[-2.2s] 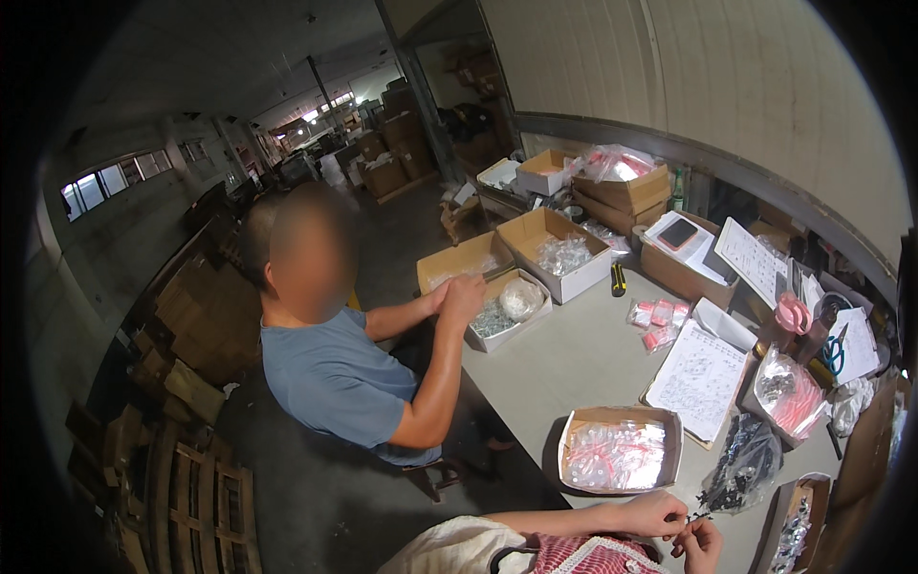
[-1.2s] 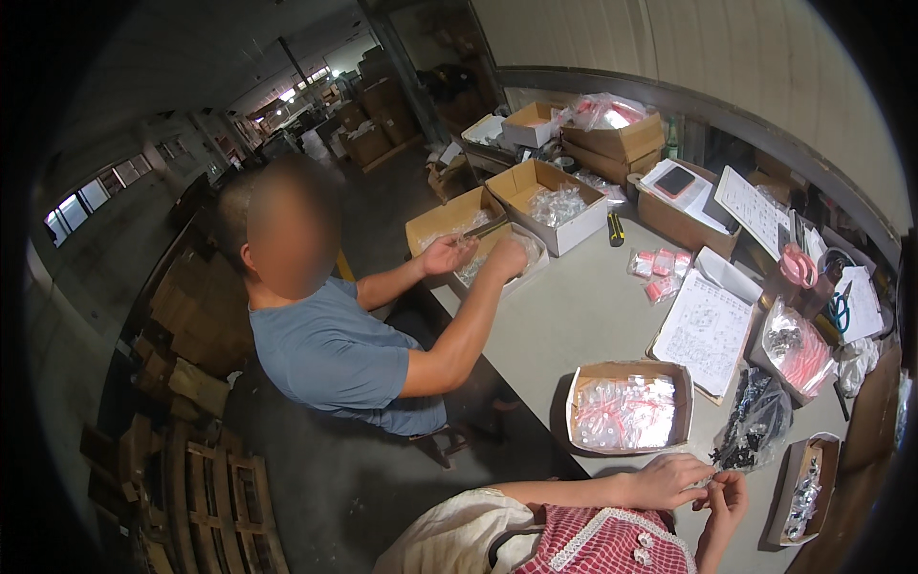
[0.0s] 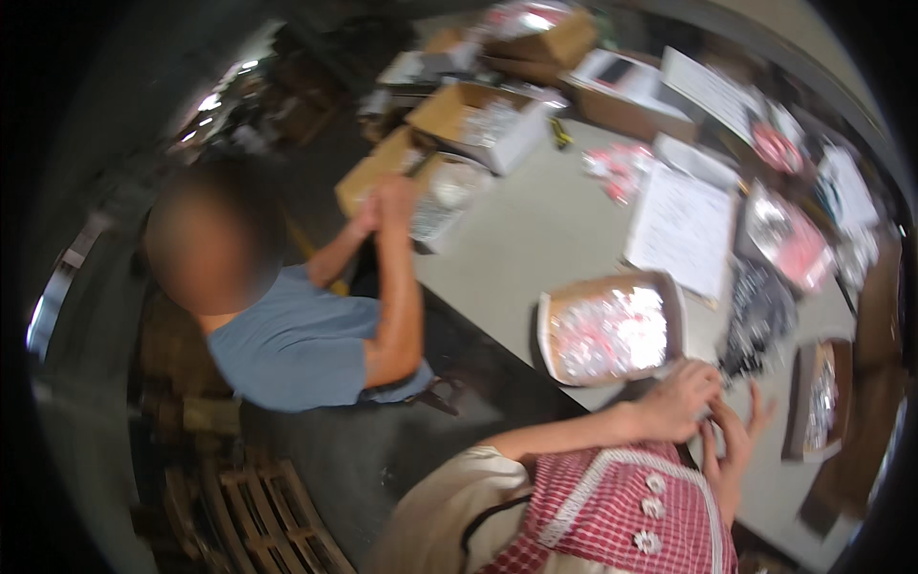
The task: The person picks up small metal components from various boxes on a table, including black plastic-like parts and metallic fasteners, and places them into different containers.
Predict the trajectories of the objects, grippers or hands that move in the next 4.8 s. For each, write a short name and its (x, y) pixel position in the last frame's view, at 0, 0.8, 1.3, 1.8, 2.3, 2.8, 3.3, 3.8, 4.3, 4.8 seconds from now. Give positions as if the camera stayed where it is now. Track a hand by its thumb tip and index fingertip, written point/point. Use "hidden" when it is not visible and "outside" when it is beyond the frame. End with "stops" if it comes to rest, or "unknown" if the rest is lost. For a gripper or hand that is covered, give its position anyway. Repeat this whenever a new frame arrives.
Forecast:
small clear zip bag: hidden hidden hidden hidden hidden hidden (690, 399) (686, 404) (687, 428) (689, 421)
left hand: (698, 418)/(713, 393) (693, 415)/(674, 408) (693, 413)/(673, 408) (693, 415)/(674, 408) (693, 411)/(673, 408) (692, 405)/(671, 402) (697, 414)/(693, 407) (695, 418)/(713, 403) (695, 457)/(702, 432) (701, 455)/(700, 426)
right hand: (713, 428)/(716, 416) (714, 391)/(729, 388) (744, 409)/(734, 401) (725, 405)/(733, 400) (739, 417)/(736, 409) (698, 410)/(707, 416) (756, 382)/(725, 375) (746, 401)/(710, 381) (698, 436)/(695, 421) (691, 435)/(702, 419)

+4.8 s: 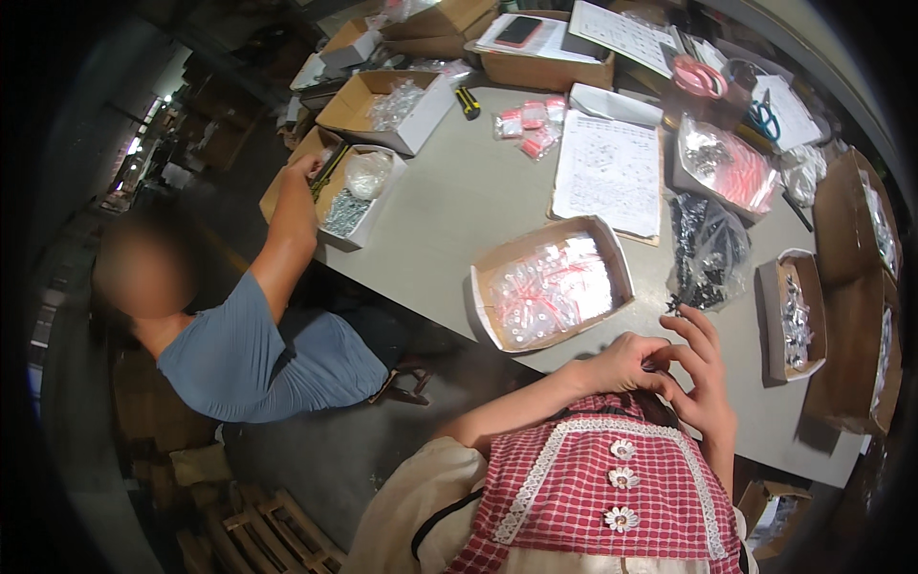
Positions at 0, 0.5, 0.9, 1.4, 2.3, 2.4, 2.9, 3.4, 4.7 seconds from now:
small clear zip bag: (650, 366) (660, 355) (680, 330) (667, 338) (674, 347) (677, 342) (669, 345) (674, 351) hidden
left hand: (672, 399)/(664, 369) (677, 385)/(656, 363) (674, 344)/(671, 326) (666, 346)/(661, 341) (664, 346)/(663, 340) (662, 340)/(659, 334) (654, 346)/(653, 331) (656, 350)/(657, 335) (580, 269)/(584, 268)
right hand: (654, 381)/(664, 361) (664, 370)/(671, 360) (694, 346)/(694, 331) (681, 348)/(682, 340) (696, 350)/(691, 355) (696, 346)/(685, 348) (668, 360)/(670, 348) (676, 358)/(671, 351) (682, 337)/(680, 320)

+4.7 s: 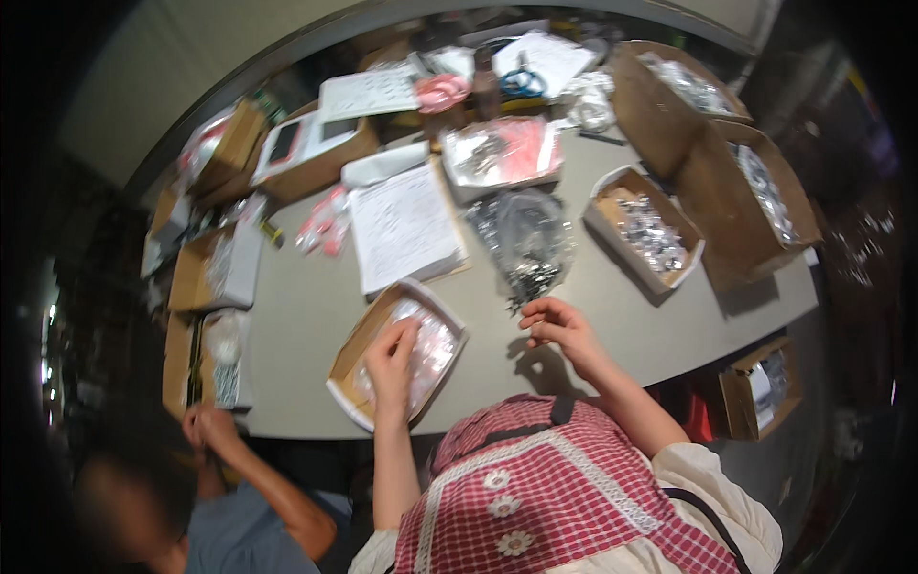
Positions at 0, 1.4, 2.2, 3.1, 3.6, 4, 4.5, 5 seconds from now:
small clear zip bag: (412, 327) (499, 332) (503, 332) (514, 356) (516, 331) (516, 336) (529, 351) (525, 355)
left hand: (411, 331)/(416, 326) (484, 337)/(481, 329) (494, 336)/(486, 339) (513, 351)/(506, 360) (515, 352)/(499, 328) (520, 348)/(506, 333) (532, 361)/(528, 351) (535, 361)/(515, 365)
right hand: (535, 328)/(525, 315) (508, 342)/(515, 342) (512, 340)/(526, 337) (517, 351)/(523, 360) (525, 325)/(528, 317) (528, 330)/(523, 322) (532, 365)/(540, 351) (542, 354)/(532, 343)

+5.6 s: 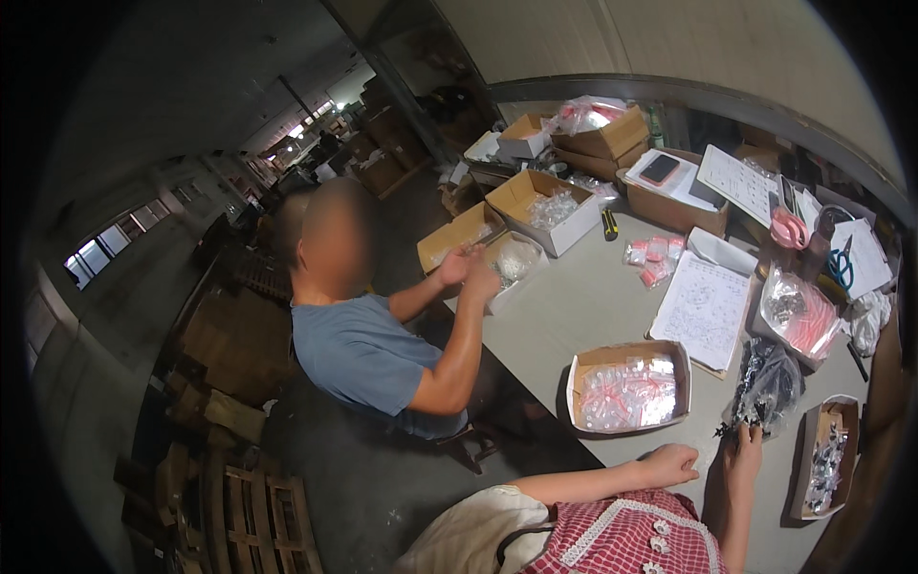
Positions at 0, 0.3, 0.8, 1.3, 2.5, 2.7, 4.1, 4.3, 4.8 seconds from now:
small clear zip bag: (703, 459) hidden hidden hidden (698, 472) (700, 483) (713, 474) stops
bunch of small black screws: hidden hidden (746, 465) (738, 464) (697, 473) hidden hidden hidden (707, 478)
left hand: (695, 475)/(681, 468) (698, 475)/(684, 467) (695, 470)/(677, 466) (697, 473)/(685, 466) (704, 501)/(705, 483) (696, 510)/(712, 493) (713, 471)/(709, 466) (715, 471)/(710, 468) (722, 460)/(718, 462)
right hand: (732, 449)/(740, 427) (742, 460)/(744, 452) (767, 462)/(754, 447) (763, 463)/(744, 445) (725, 480)/(724, 465) (707, 489)/(706, 475) (722, 480)/(725, 481) (725, 479)/(728, 480) (730, 480)/(729, 487)

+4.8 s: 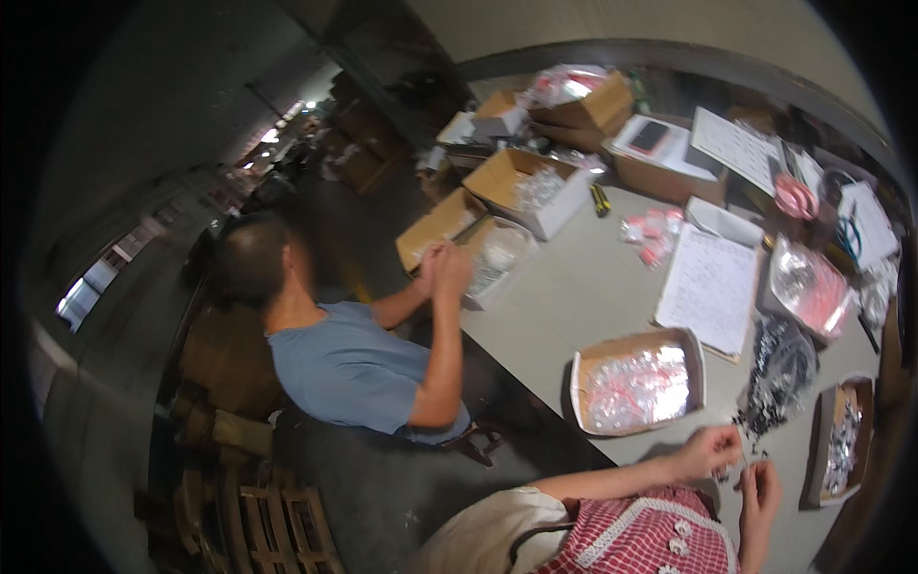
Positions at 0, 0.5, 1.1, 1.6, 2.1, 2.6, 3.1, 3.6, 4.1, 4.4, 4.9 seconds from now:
small clear zip bag: (733, 466) (733, 460) (795, 455) hidden hidden hidden hidden hidden hidden hidden hidden
small clear zip bag: hidden hidden hidden (655, 377) (701, 421) (709, 433) (713, 461) (712, 471) (734, 452) (732, 460) (705, 455)
left hand: (737, 453)/(734, 455) (730, 437)/(730, 442) (689, 385)/(686, 379) (660, 380)/(655, 381) (695, 422)/(695, 419) (708, 426)/(705, 420) (716, 450)/(710, 443) (712, 464)/(707, 464) (715, 470)/(735, 448) (717, 476)/(733, 456) (710, 467)/(717, 446)
right hand: (747, 473)/(746, 479) (731, 478)/(731, 472) (791, 466)/(790, 460) (743, 457)/(741, 447) (719, 415)/(716, 406) (717, 435)/(713, 433) (708, 468)/(713, 473) (715, 472)/(717, 480) (724, 462)/(736, 447) (727, 464)/(737, 449) (760, 468)/(775, 451)

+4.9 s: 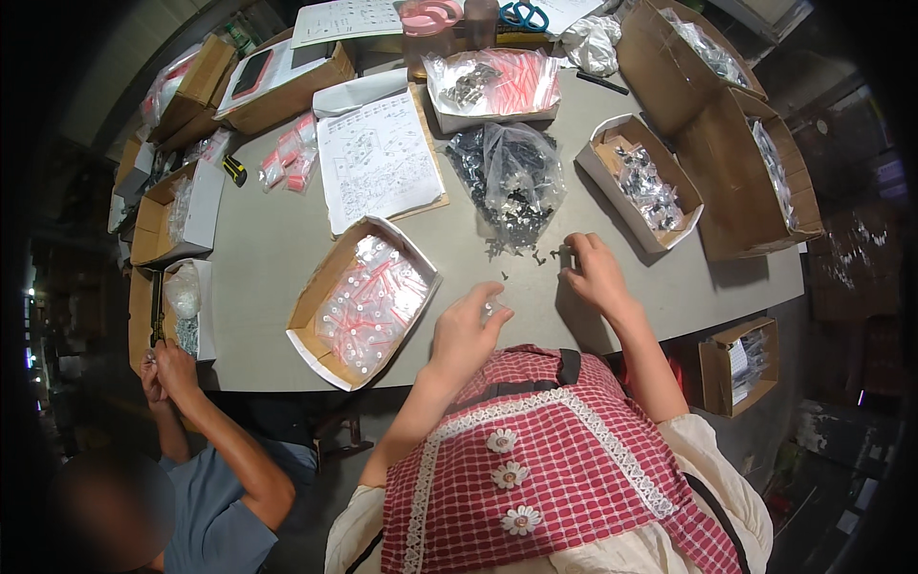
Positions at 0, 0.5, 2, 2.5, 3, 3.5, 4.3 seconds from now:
small clear zip bag: (491, 307) (497, 307) (514, 311) (512, 297) (532, 300) (522, 304) (499, 295)
left hand: (507, 313)/(496, 289) (514, 314)/(504, 289) (518, 315)/(524, 290) (510, 297)/(518, 285) (521, 303)/(520, 286) (520, 306)/(516, 304) (472, 281)/(480, 286)
right hand: (568, 268)/(571, 243) (543, 278)/(538, 266) (531, 313)/(523, 299) (552, 289)/(559, 284) (548, 298)/(556, 293) (527, 310)/(532, 301) (517, 311)/(515, 305)

